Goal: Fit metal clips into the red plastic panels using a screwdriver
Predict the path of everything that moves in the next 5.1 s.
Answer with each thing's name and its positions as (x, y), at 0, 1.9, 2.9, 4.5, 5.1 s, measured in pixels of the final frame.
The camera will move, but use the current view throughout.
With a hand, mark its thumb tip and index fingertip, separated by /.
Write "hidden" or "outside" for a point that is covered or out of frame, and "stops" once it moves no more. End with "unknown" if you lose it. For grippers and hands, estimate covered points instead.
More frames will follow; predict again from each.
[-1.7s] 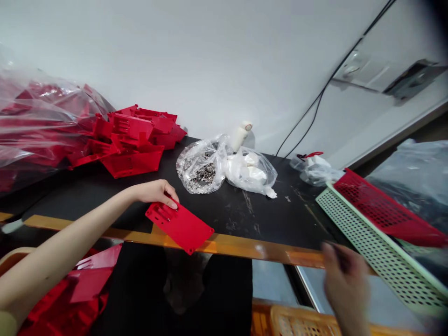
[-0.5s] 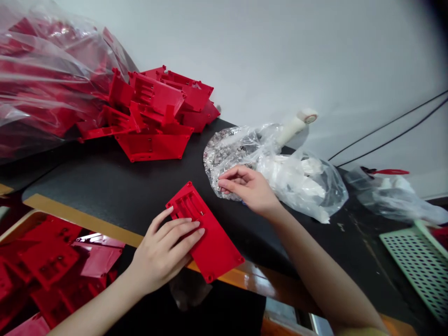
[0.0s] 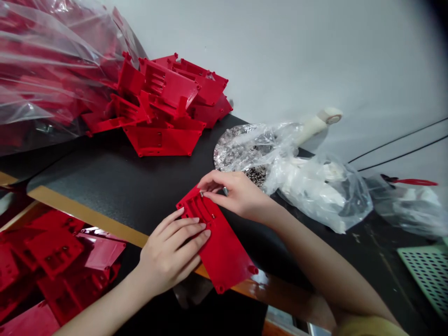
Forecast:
small metal clip: (202, 193) (194, 205) stops
right hand: (207, 193)/(198, 191) (309, 194)/(304, 191) (309, 193)/(317, 196) (194, 200)/(187, 206) (191, 198)/(183, 196)

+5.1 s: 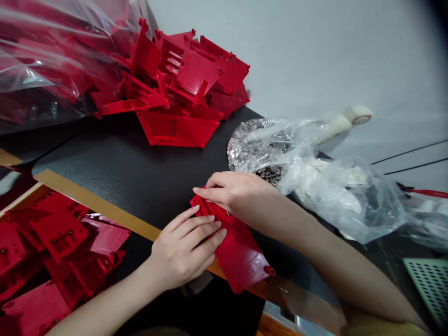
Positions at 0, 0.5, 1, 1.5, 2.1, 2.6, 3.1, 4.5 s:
red plastic panel: (232, 239) (233, 239) (232, 238) (232, 238) (234, 238) (240, 251) (238, 250) (242, 247)
purple-handled screwdriver: (285, 211) (285, 211) (285, 211) (285, 211) (285, 211) (287, 219) hidden (266, 199)
left hand: (219, 243)/(227, 233) (218, 245)/(227, 234) (218, 246)/(226, 233) (219, 245)/(226, 234) (222, 247)/(230, 239) (223, 259)/(234, 253) (216, 262)/(232, 253) (228, 253)/(221, 233)
right hand: (209, 195)/(198, 191) (208, 191)/(204, 198) (208, 192)/(204, 198) (206, 195)/(204, 200) (294, 218)/(290, 213) (285, 221)/(284, 219) unknown

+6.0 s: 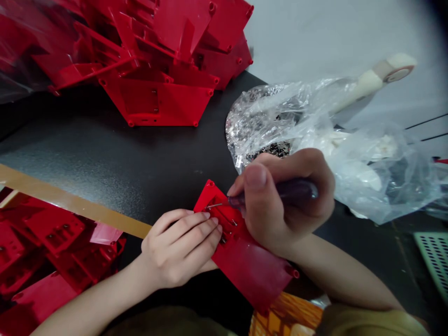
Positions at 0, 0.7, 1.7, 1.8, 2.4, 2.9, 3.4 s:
red plastic panel: (242, 246) (243, 249) (247, 254) stops
purple-handled screwdriver: (265, 196) (272, 186) (265, 178) (320, 164) (285, 190) (275, 186) (282, 193)
left hand: (214, 245)/(220, 231) (217, 248)/(223, 232) (227, 261)/(222, 232) stops
right hand: (233, 171)/(264, 196) (268, 145)/(286, 179) (273, 136)/(275, 174) (356, 102)/(332, 143) (268, 171)/(272, 196) (238, 183)/(259, 183) (248, 190)/(274, 205)

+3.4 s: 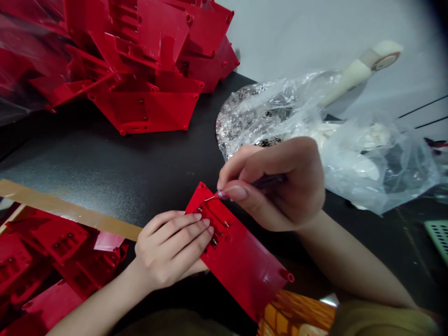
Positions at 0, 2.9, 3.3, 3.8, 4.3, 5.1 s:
red plastic panel: (236, 250) (238, 253) (239, 253) (239, 260) (235, 257) (233, 266)
purple-handled screwdriver: (248, 188) (248, 189) (249, 190) (269, 172) (247, 199) (222, 197)
left hand: (217, 257)/(212, 231) (220, 264)/(212, 233) (221, 265)/(212, 235) (211, 261)/(211, 236) (205, 257)/(212, 235) (190, 223)/(189, 220)
right hand: (216, 188)/(244, 200) (214, 173)/(255, 195) (219, 171)/(258, 200) (264, 140)/(289, 128) (230, 175)/(256, 171) (202, 221)/(206, 202)

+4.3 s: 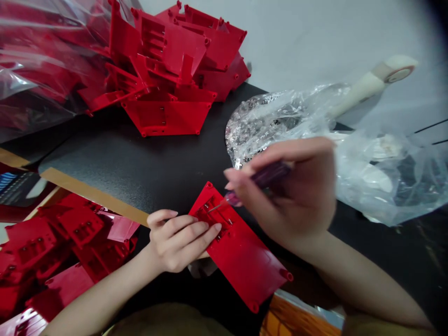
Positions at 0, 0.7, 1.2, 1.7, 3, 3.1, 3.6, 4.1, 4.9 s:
red plastic panel: (238, 246) (236, 257) (215, 312) outside hidden hidden outside (208, 235) (194, 218)
purple-handled screwdriver: (249, 188) (229, 194) (267, 235) outside hidden hidden hidden (305, 242) (236, 265)
left hand: (211, 243)/(218, 227) (199, 214)/(198, 213) (218, 247)/(211, 233) outside unknown
right hand: (236, 169)/(257, 165) (210, 213)/(214, 197) (234, 259)/(226, 220) (233, 286)/(244, 293) unknown

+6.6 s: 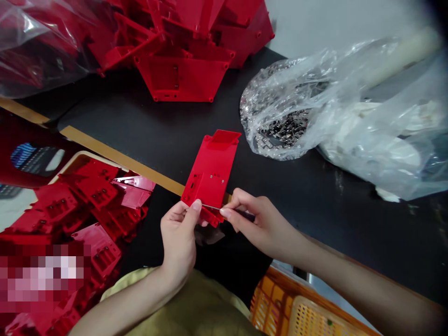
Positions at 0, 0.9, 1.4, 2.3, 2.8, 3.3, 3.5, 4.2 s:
red plastic panel: (212, 176) (215, 179) (212, 178) (217, 169) (216, 169) (223, 167) stops
purple-handled screwdriver: (237, 212) (251, 199) (248, 210) (246, 201) (257, 207) (249, 206) (251, 208) (257, 204)
left hand: (200, 200)/(199, 219) (204, 208)/(201, 216) (199, 208)/(199, 214) (196, 204)/(199, 200) (202, 218)/(214, 210) (226, 197)/(238, 186) (226, 201)/(234, 183) (225, 194)/(224, 174)
right hand: (222, 209)/(227, 220) (242, 195)/(242, 203) (237, 209)/(234, 205) (233, 202)/(228, 202) (251, 209)/(250, 207) (247, 207)/(240, 206) (245, 208)/(239, 207) (248, 204)/(250, 212)

